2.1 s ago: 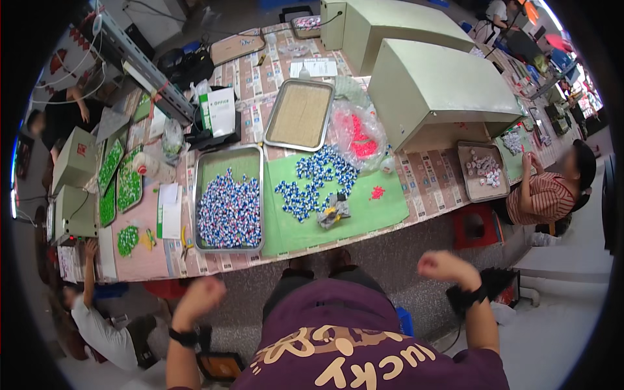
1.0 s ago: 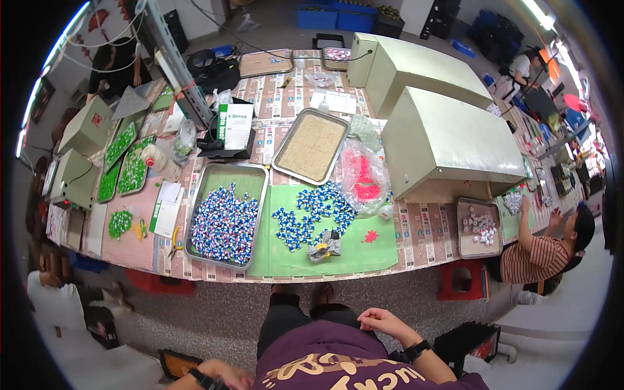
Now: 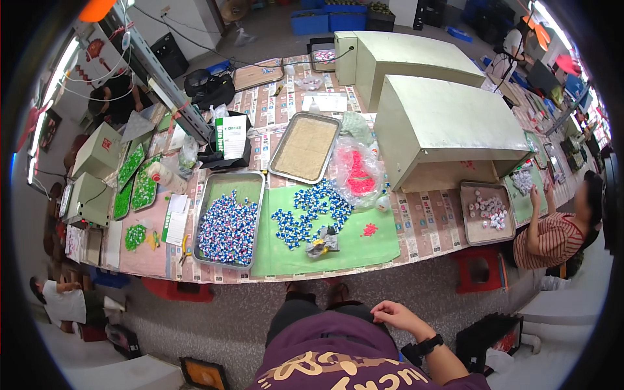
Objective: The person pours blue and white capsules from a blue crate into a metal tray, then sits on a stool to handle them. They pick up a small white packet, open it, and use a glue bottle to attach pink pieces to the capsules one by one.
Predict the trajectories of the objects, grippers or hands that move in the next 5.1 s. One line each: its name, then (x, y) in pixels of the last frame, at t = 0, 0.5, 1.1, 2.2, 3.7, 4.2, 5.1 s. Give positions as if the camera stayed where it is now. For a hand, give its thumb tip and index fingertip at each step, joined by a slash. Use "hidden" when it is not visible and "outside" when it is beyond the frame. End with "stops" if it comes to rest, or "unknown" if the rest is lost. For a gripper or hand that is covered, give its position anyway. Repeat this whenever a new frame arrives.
clear bag of pink pieces: (359, 174) (359, 174) (359, 174) (359, 174) (359, 174) (359, 174) (357, 161)
left hand: (261, 357)/(258, 358) (262, 363)/(261, 363) (264, 304)/(264, 303) unknown
right hand: (375, 313)/(372, 313) (370, 311)/(366, 311) (351, 294)/(348, 294) unknown

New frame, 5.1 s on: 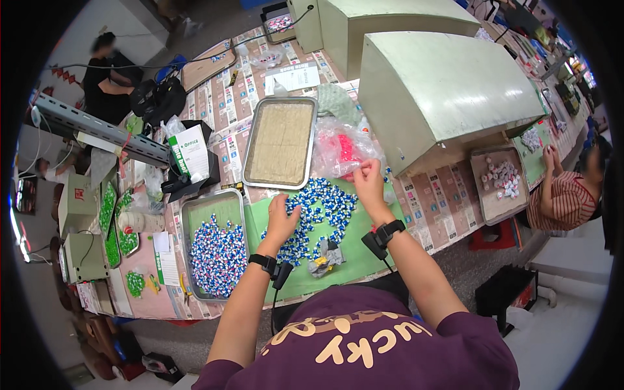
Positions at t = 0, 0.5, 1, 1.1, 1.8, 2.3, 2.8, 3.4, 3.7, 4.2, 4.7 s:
metal tray with beige liner: (281, 142) (281, 142) (281, 142) (281, 142) (281, 142) (281, 142) (281, 142) (288, 134) (288, 134) (290, 147) (315, 167)
small pile of blue and white capsules: (314, 212) (314, 215) (309, 221) (307, 223) (295, 226) (289, 223) (278, 238) stops
left hand: (298, 208)/(287, 195) (312, 196)/(303, 182) (319, 197)/(311, 182) (316, 202)/(310, 187) (313, 265)/(282, 236) (321, 260)/(296, 229) (302, 251)/(279, 228) (271, 290)/(254, 274) (205, 286)/(198, 272) (152, 265)/(154, 260) (177, 196)/(188, 178)
right hand: (353, 170)/(359, 167) (339, 201)/(341, 191) (321, 198)/(323, 189) (321, 204)/(319, 194) (348, 244)/(338, 214) (350, 239)/(342, 226) (355, 227)/(348, 221) (310, 159)/(318, 148) (316, 163)/(327, 155) (340, 153)/(337, 150) (417, 216)/(412, 202)

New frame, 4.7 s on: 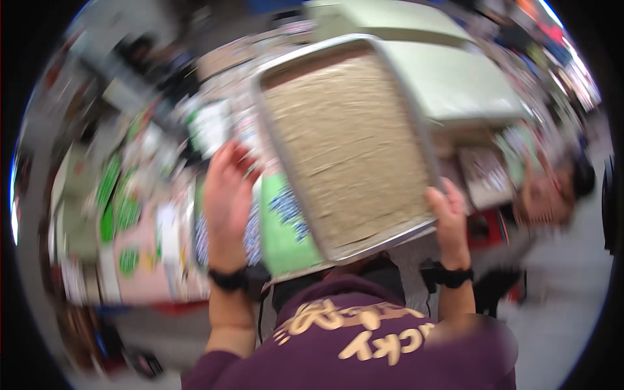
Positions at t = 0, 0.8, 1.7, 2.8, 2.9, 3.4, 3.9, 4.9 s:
metal tray with beige liner: (346, 146) (474, 171) (491, 158) (453, 262) (446, 265) (436, 276) (421, 284) (404, 288)
blue plastic crate: hidden (393, 306) (393, 306) (393, 306) (393, 306) (378, 300) (383, 311) (385, 306)
batch of blue and white capsules with pink bits: hidden (409, 296) (409, 296) (409, 296) (409, 296) (409, 296) (417, 306) (404, 297)
left hand: (221, 154)/(234, 139) (455, 171)/(451, 167) (481, 145)/(478, 156) (466, 237)/(467, 243) (462, 242)/(465, 247) (452, 257)/(455, 261) (436, 261)/(437, 269) (387, 273)/(384, 276)
right hand: (428, 189)/(423, 179) (474, 217)/(467, 218) unknown

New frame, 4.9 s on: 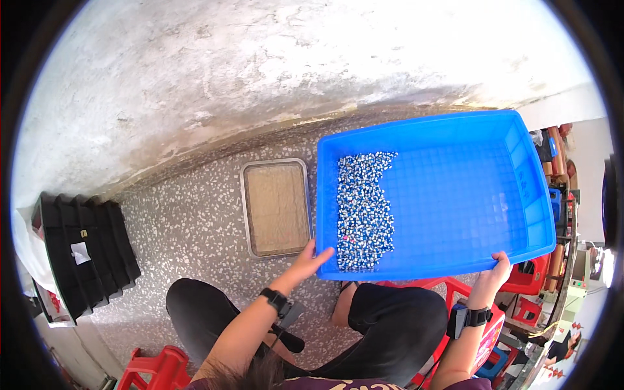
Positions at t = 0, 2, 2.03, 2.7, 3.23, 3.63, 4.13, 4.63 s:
metal tray with beige liner: (277, 208) (280, 207) (281, 206) (324, 243) stops
blue plastic crate: (434, 197) (358, 298) (361, 296) (401, 265) (450, 239) (456, 244) (451, 243) (446, 245)
batch of blue and white capsules with pink bits: (364, 210) (201, 319) (202, 317) (275, 286) (346, 268) (346, 265) (333, 251) (323, 246)
left hand: (328, 247)/(318, 234) (266, 258)/(253, 253) (263, 253)/(249, 245) (294, 260)/(287, 247) (348, 294)/(328, 266) (350, 303)/(330, 272) stops
right hand: (495, 257)/(501, 252) (522, 309)/(550, 282) (521, 308)/(549, 283) (520, 292)/(541, 275) (513, 288)/(544, 264) (512, 287)/(543, 263) (516, 286)/(538, 271) (520, 287)/(542, 272)

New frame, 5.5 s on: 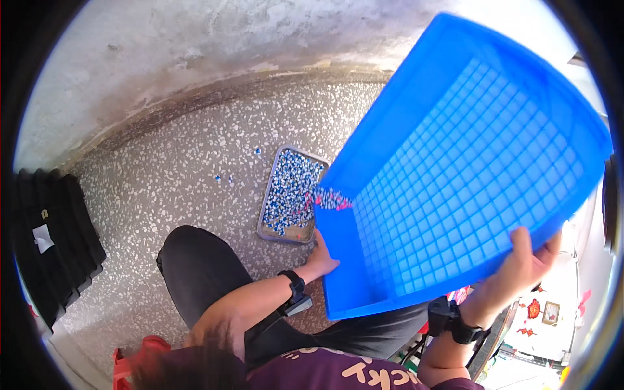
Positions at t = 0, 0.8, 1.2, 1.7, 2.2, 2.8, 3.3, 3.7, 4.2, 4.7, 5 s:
blue plastic crate: (460, 174) (462, 173) (476, 171) (472, 167) (462, 211) (447, 163) (409, 146) (398, 131) (390, 116) (393, 120) (393, 120)
pair of blue and white capsules: (223, 178) (223, 178) (223, 178) (223, 178) (223, 178) (223, 178) (223, 178) (223, 178) (223, 178) (228, 177) (251, 158)
left hand: (338, 258)/(312, 225) (345, 261)/(321, 229) (344, 262)/(320, 229) (346, 261)/(323, 228) (350, 235)/(341, 218) (359, 200)/(346, 178) (270, 182)/(253, 174) (215, 222)/(197, 212) (228, 205)/(205, 195) (233, 176)/(223, 170) (254, 157)/(249, 153)
right hand: (523, 223)/(548, 202) (502, 237)/(540, 209) (503, 283)/(551, 260) (480, 306)/(542, 290) (543, 284)/(562, 276) (451, 221)/(448, 215) (421, 190)/(417, 186) (415, 170)/(413, 167) (424, 163)/(419, 159) (392, 230)/(388, 226) (400, 236)/(397, 230)

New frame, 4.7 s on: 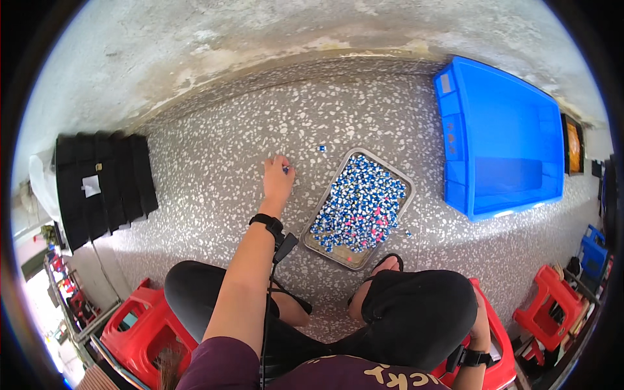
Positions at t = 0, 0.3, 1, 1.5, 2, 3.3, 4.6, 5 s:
metal tray with beige liner: (359, 209) (359, 209) (359, 209) (359, 209) (359, 209) (362, 207) (562, 288) hidden
batch of blue and white capsules with pink bits: (360, 205) (360, 205) (360, 205) (360, 205) (365, 203) (362, 207) (555, 284) hidden
pair of blue and white capsules: (285, 169) (313, 153) (353, 209) hidden hidden hidden hidden hidden
blue and white capsule: (321, 148) (321, 148) (360, 210) hidden hidden hidden hidden hidden
blue and white capsule: (408, 233) (408, 233) (408, 233) (395, 230) hidden hidden hidden hidden
left hand: (295, 170)/(286, 161) (321, 155)/(316, 148) (353, 215)/(351, 206) (317, 219)/(314, 203) (346, 227)/(345, 203) (311, 214)/(307, 204) (550, 297)/(549, 274) unknown
right hand: (461, 294)/(458, 286) (466, 305)/(467, 295) (410, 243)/(415, 231) (392, 236)/(395, 231) (386, 229)/(389, 220) (388, 256)/(388, 250) (523, 361)/(532, 338) unknown

